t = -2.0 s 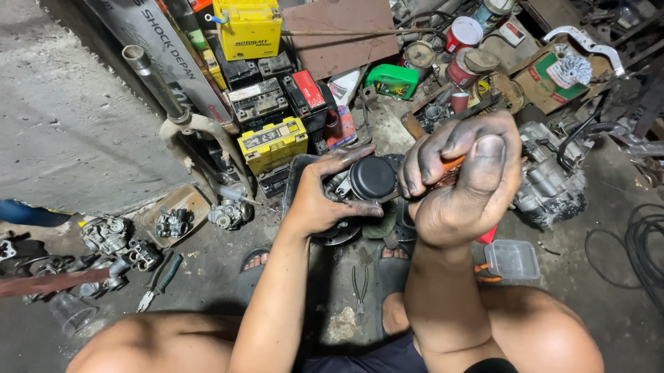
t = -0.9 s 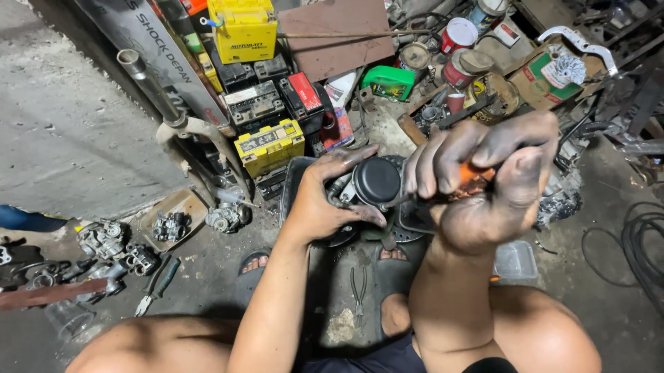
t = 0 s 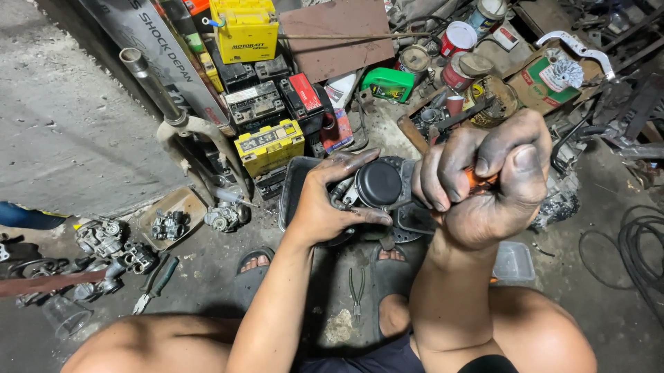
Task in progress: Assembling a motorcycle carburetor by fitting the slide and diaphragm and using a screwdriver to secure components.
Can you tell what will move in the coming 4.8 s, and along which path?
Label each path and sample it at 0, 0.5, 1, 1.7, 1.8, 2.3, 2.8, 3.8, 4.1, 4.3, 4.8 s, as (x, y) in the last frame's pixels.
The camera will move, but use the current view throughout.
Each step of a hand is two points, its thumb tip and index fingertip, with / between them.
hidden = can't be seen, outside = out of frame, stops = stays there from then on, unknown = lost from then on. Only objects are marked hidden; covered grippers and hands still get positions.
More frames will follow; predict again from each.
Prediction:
carburetor with black round cap: (368, 188) (370, 183) (352, 176) (343, 176) (345, 176) (348, 177) (351, 175) (365, 182) stops
orange and black screwdriver: (469, 182) (477, 177) (423, 168) (415, 165) (418, 167) (428, 166) (430, 165) (454, 175) (459, 180) (457, 177) (462, 168)
left hand: (388, 228)/(378, 155) (393, 224)/(378, 148) (371, 203)/(354, 146) (360, 189)/(341, 148) (362, 190)/(343, 149) (365, 190)/(347, 149) (366, 188)/(347, 150) (382, 195)/(363, 154) (384, 198)/(364, 158) (384, 199)/(365, 159) (385, 193)/(362, 151)
right hand: (525, 151)/(500, 163) (550, 144)/(511, 155) (472, 130)/(434, 148) (453, 123)/(426, 150) (455, 126)/(428, 153) (466, 126)/(440, 154) (470, 126)/(442, 152) (507, 134)/(472, 158) (507, 139)/(476, 167) (511, 140)/(472, 160) (531, 127)/(488, 145)

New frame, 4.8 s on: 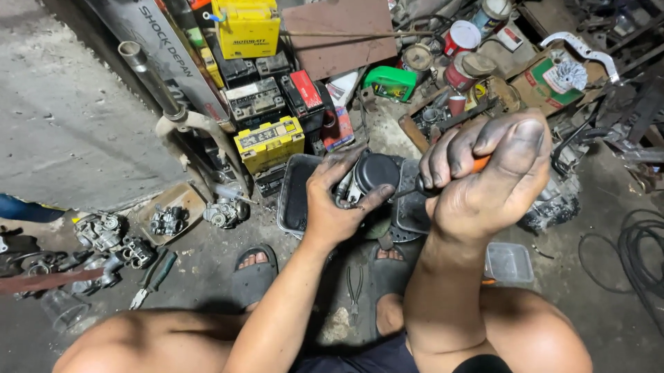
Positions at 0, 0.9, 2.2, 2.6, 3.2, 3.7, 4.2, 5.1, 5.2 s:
carburetor with black round cap: (368, 179) (369, 181) (368, 189) (344, 173) (354, 173) (349, 171) (340, 169) (342, 175) (342, 176)
orange and black screwdriver: (467, 169) (465, 171) (527, 201) (443, 180) (396, 178) (392, 177) (446, 185) (433, 196) (436, 198)
left hand: (387, 192)/(365, 150) (388, 195)/(367, 152) (376, 219)/(376, 158) (371, 207)/(343, 135) (365, 196)/(348, 138) (365, 195)/(345, 137) (364, 200)/(340, 138) (367, 208)/(346, 148) (366, 209)/(346, 147)
right hand: (539, 128)/(494, 145) (528, 129)/(487, 153) outside/(599, 180) (455, 143)/(462, 129) (363, 205)/(367, 143) (348, 197)/(357, 141) (520, 155)/(479, 164) (503, 165)/(473, 185) (505, 165)/(473, 186)

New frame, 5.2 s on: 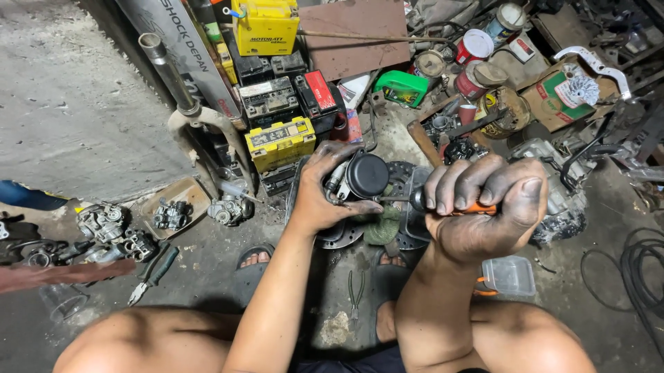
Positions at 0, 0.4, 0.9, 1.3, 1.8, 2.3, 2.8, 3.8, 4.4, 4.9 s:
carburetor with black round cap: (358, 178) (360, 177) (362, 177) (367, 181) (368, 182) (380, 179) (385, 182) (393, 190) stops
orange and black screwdriver: (461, 205) (452, 192) (466, 194) (467, 190) (472, 194) (475, 181) (486, 184) (512, 190) (512, 188) (522, 192)
left hand: (379, 212)/(363, 149) (383, 212)/(363, 146) (379, 190)/(359, 158) (383, 194)/(359, 165) (376, 189)/(360, 165) (394, 203)/(369, 159) (398, 206)/(384, 150) (405, 209)/(392, 160) (409, 211)/(392, 164) (412, 215)/(392, 162)
right hand: (536, 177)/(499, 196) (548, 187)/(493, 174) (525, 169)/(491, 181) (523, 161)/(489, 175) (530, 163)/(492, 183) (540, 145)/(501, 163) (553, 148)/(513, 167) (589, 150)/(540, 173) (584, 148)/(534, 172) (597, 153)/(547, 179)

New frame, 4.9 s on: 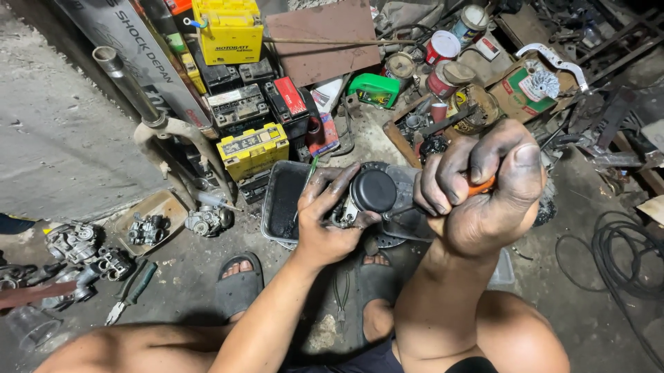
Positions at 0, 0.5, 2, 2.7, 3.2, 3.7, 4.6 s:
carburetor with black round cap: (364, 197) (367, 196) (346, 184) (350, 187) (355, 188) (341, 182) (327, 176)
orange and black screwdriver: (471, 189) (483, 193) (411, 149) (446, 159) (438, 159) (413, 154) (395, 146)
left hand: (382, 216)/(358, 166) (387, 218)/(360, 162) (365, 206)/(341, 154) (368, 207)/(341, 157) (370, 210)/(353, 161) (359, 201)/(340, 156) (342, 190)/(324, 152)
right hand: (531, 148)/(492, 174) (544, 155)/(502, 182) (449, 114)/(471, 100) (508, 120)/(506, 122) (477, 167)/(500, 113) (407, 146)/(455, 104) (425, 131)/(436, 83)

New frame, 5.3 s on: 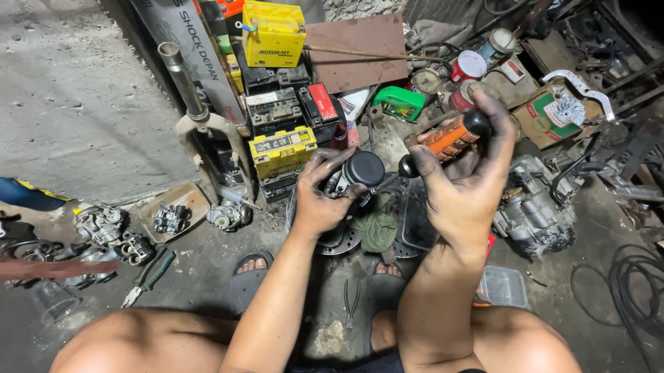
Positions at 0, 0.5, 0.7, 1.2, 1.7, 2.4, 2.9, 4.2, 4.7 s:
carburetor with black round cap: (356, 175) (350, 171) (344, 168) (334, 159) (334, 159) (334, 160) (334, 159) (345, 172) (368, 185)
orange and black screwdriver: (441, 145) (466, 151) (461, 165) (387, 176) (388, 175) (394, 175) (395, 177) (461, 193) (474, 193)
left hand: (370, 189)/(355, 152) (365, 184)/(348, 146) (359, 178)/(340, 144) (351, 167)/(324, 134) (354, 169)/(326, 132) (356, 170)/(329, 138) (346, 161)/(327, 138) (357, 173)/(344, 150) (385, 214)/(378, 169)
right hand: (415, 153)/(480, 96) (467, 157)/(533, 104) (428, 147)/(436, 134) (359, 179)/(362, 170) (363, 176)/(365, 168) (365, 178)/(368, 172) (360, 180)/(364, 170) (530, 172)/(490, 173) (552, 178)/(506, 177)

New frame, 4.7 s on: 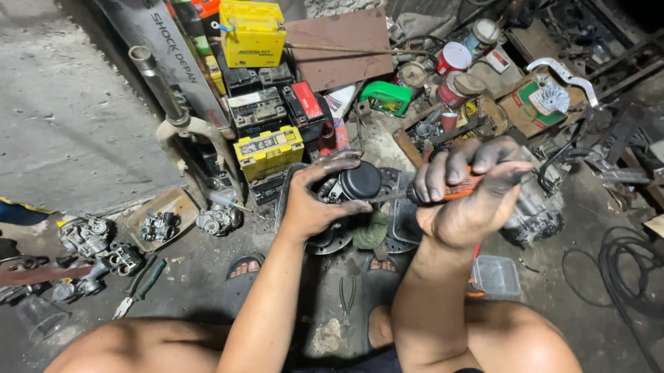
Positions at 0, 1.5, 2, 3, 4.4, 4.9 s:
carburetor with black round cap: (351, 184) (358, 188) (344, 181) (341, 181) (338, 178) (337, 177)
orange and black screwdriver: (452, 190) (432, 171) (425, 160) (421, 164) (424, 152) (426, 160)
left hand: (369, 213)/(360, 167) (372, 216)/(365, 171) (360, 205)/(348, 164) (358, 205)/(347, 164) (355, 201)/(342, 160) (354, 200)/(341, 160)
right hand: (527, 171)/(484, 171) (480, 159)/(461, 127) (406, 165)/(455, 123) (402, 169)/(449, 131) (428, 166)/(464, 111) (407, 160)/(456, 126)

